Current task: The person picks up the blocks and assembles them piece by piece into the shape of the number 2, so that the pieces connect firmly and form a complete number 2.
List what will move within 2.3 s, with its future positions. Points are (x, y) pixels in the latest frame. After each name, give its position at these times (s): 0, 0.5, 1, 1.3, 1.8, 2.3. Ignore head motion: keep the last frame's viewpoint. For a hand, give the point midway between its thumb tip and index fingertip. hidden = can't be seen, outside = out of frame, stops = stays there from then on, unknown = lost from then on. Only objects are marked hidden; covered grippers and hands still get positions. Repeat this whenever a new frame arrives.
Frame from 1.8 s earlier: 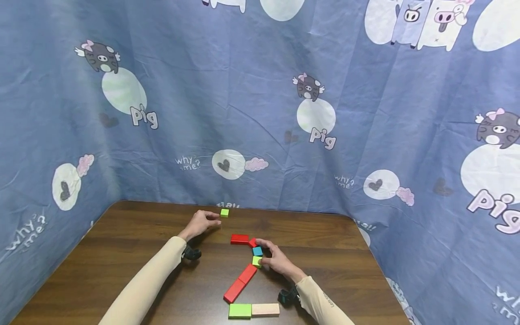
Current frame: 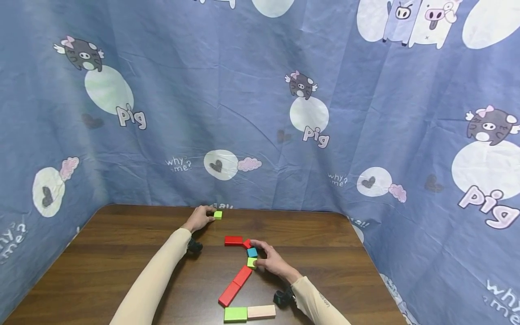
small lime green square block: (218, 215) (214, 219) (212, 228) (213, 234) (216, 239) (219, 240)
left hand: (209, 214) (205, 219) (204, 227) (204, 233) (207, 239) (210, 240)

